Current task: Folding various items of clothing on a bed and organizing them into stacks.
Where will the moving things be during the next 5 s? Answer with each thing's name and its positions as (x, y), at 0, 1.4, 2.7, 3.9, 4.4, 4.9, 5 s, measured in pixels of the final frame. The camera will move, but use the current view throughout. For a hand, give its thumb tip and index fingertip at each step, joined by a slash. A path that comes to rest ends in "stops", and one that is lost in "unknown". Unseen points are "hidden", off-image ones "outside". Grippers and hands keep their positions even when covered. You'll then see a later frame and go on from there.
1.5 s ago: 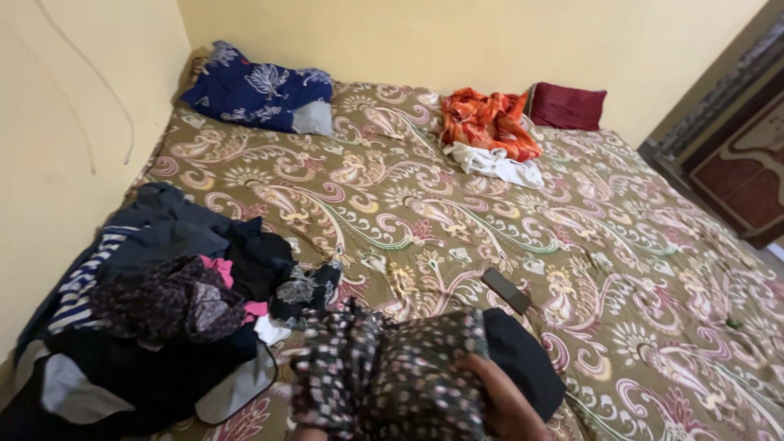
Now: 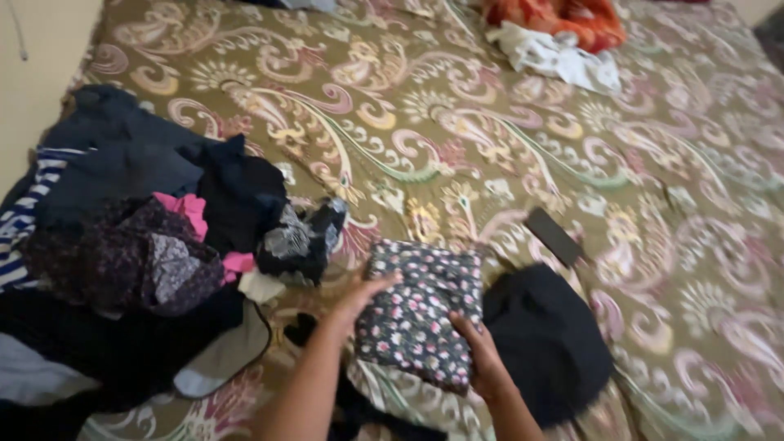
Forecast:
dark garment with small pink flowers: (419, 314) (399, 278) (408, 263) (373, 273) stops
black dotted garment with white flowers: (300, 243) (300, 243) (300, 243) (276, 206) (339, 303) (396, 244) (416, 248)
left hand: (398, 280)/(382, 271) (379, 298)/(380, 269) (385, 285)/(382, 258) (238, 251)/(231, 255) (266, 276)/(283, 270) (319, 264)/(315, 243) (338, 281)/(319, 262)
right hand: (451, 319)/(442, 315) (386, 278)/(390, 255) (388, 269)/(393, 243) (269, 221)/(276, 221) (361, 334)/(356, 328) (420, 303)/(427, 290) (438, 311)/(446, 300)

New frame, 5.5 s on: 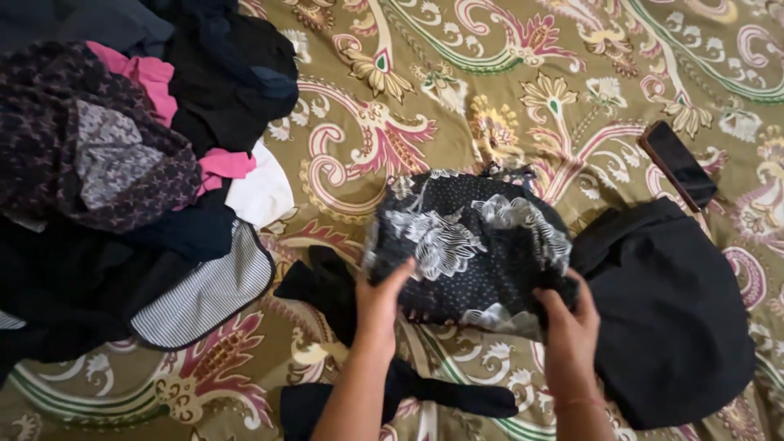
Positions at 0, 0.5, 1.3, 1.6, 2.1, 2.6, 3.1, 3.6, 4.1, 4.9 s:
black dotted garment with white flowers: (472, 251) (462, 230) (466, 211) (466, 217) (472, 213) (450, 228) stops
purple patterned garment: (92, 141) (92, 141) (92, 141) (92, 141) (92, 141) (92, 141) (51, 101) (76, 122) (200, 167) (233, 213)
left hand: (409, 266)/(393, 247) (446, 208)/(442, 169) (446, 196)/(446, 162) (447, 198)/(448, 163) (446, 205)/(447, 173) (351, 199)/(354, 143) (103, 161)/outside (101, 182)/(98, 167) (279, 260)/(271, 221) (322, 287)/(309, 253)
right hand: (537, 292)/(544, 272) (472, 206)/(480, 176) (466, 201)/(470, 169) (467, 202)/(471, 169) (474, 195)/(478, 165) (366, 180)/(379, 135) (92, 154)/(62, 96) (150, 188)/(108, 106) (284, 242)/(288, 175) (325, 346)/(325, 308)

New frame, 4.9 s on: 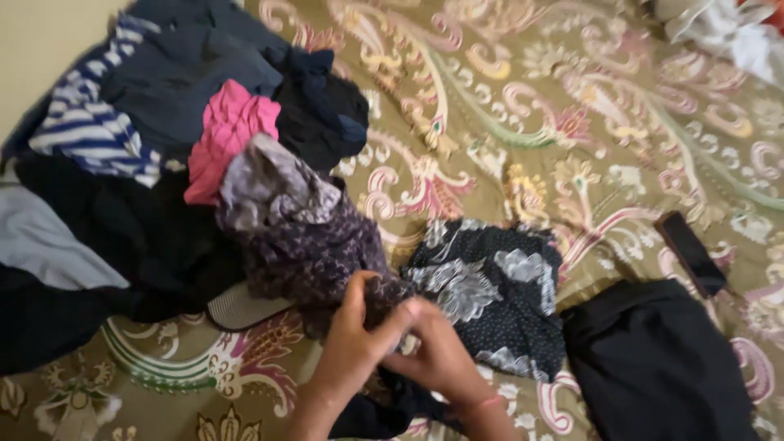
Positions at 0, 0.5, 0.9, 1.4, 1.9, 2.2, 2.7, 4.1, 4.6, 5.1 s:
purple patterned garment: (312, 239) (407, 306) (361, 281) (427, 304) (423, 330) (438, 351) (437, 325) (448, 348) (481, 359) (401, 350)
left hand: (401, 310)/(389, 282) (428, 331)/(416, 292) (323, 262)/(318, 209) (275, 248)/(269, 208) (438, 254)/(443, 258) (426, 352)/(470, 281) (289, 263)/(302, 236) (286, 300)/(280, 268) (390, 399)/(426, 385) (408, 299)/(372, 202)
right hand: (384, 358)/(390, 328) (435, 331)/(445, 303) (433, 331)/(440, 312) (702, 298)/(721, 264) (443, 394)/(468, 319) (501, 371)/(505, 329) (703, 381)/(716, 336) (722, 362)/(765, 315) (738, 350)/(706, 302) (454, 389)/(424, 337)

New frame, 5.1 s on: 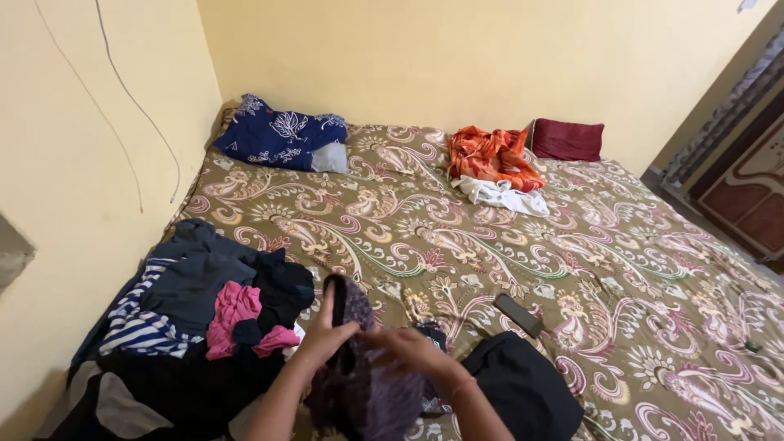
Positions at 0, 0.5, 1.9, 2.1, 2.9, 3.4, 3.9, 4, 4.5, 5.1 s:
purple patterned garment: (365, 367) (370, 339) (397, 349) (410, 351) (420, 375) (409, 374) (407, 354) (408, 352) (411, 351) (416, 353)
left hand: (358, 322)/(329, 281) (322, 305)/(328, 297) (414, 347)/(416, 333) (390, 341)/(395, 341) (393, 351)/(389, 336) (395, 374)/(383, 337) (414, 340)/(407, 318) (414, 339)/(410, 318) (415, 332)/(412, 312) (416, 331)/(415, 311)
right hand: (381, 330)/(368, 327) (383, 285)/(382, 282) (414, 321)/(399, 331) (420, 327)/(406, 329) (446, 393)/(442, 391) (426, 387)/(438, 366) (418, 347)/(422, 327) (420, 345)/(424, 325) (420, 334)/(425, 315) (423, 335)/(427, 315)

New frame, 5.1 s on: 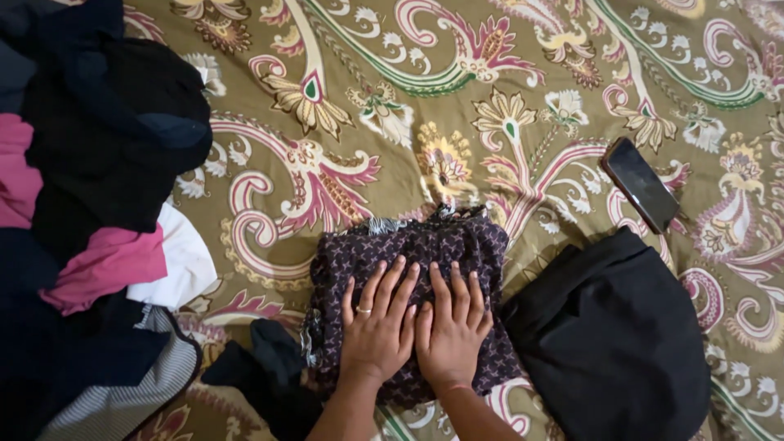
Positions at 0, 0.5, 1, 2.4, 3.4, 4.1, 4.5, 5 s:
purple patterned garment: (410, 306) (414, 305) (415, 304) (419, 366) stops
navy sock: (61, 337) (61, 337) (61, 337) (61, 337) outside outside outside outside
black sock: (245, 377) (245, 377) (245, 377) (245, 377) (245, 377) (245, 377) (305, 406) outside
left hand: (413, 308)/(414, 268) (416, 306)/(416, 266) (412, 307)/(412, 267) (81, 339)/(41, 300) outside outside/(168, 418) (162, 398)/(230, 378) outside
right hand: (426, 307)/(437, 268) (427, 304)/(438, 266) (423, 305)/(435, 266) (134, 362)/(99, 308) outside outside outside (247, 398)/(258, 349)

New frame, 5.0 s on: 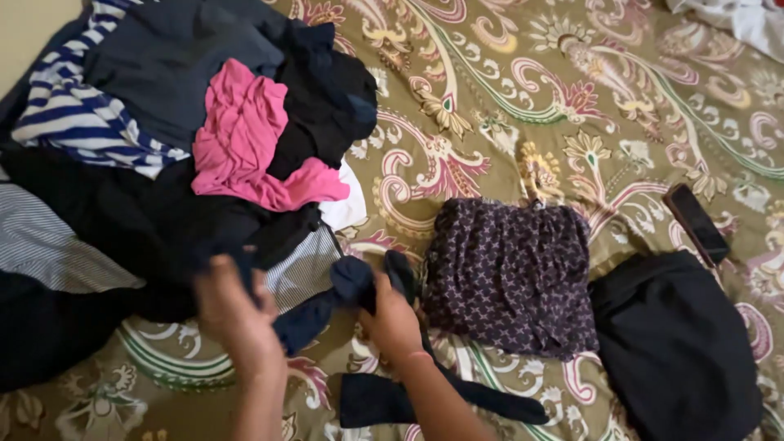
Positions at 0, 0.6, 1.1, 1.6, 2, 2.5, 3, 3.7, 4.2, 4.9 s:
navy sock: (288, 312) (263, 227) (162, 219) (355, 204) (381, 218) (410, 225) (506, 249) (535, 272) (510, 246) (507, 261)
black sock: (453, 386) (336, 284) (281, 296) (352, 224) (382, 232) (408, 224) (502, 249) (532, 272) (509, 247) (506, 261)
black sock: (392, 394) (392, 394) (402, 356) (372, 256) (393, 247) (409, 225) (502, 249) (531, 273) (508, 248) (506, 262)
left hand: (229, 254)/(240, 251) (283, 210)/(275, 207) (217, 207)/(193, 198) (381, 178)/(371, 159) (422, 175)/(389, 144) (312, 216)/(259, 235) (484, 311)/(474, 206) (524, 283)/(531, 246) (515, 260)/(515, 227) (522, 258)/(519, 225)
right hand: (359, 311)/(374, 277) (346, 253)/(330, 239) (412, 255)/(408, 255) (405, 190)/(393, 167) (369, 289)/(375, 221) (429, 249)/(435, 214) (528, 260)/(504, 234) (596, 299)/(609, 275) (524, 260)/(524, 234) (537, 252)/(529, 232)

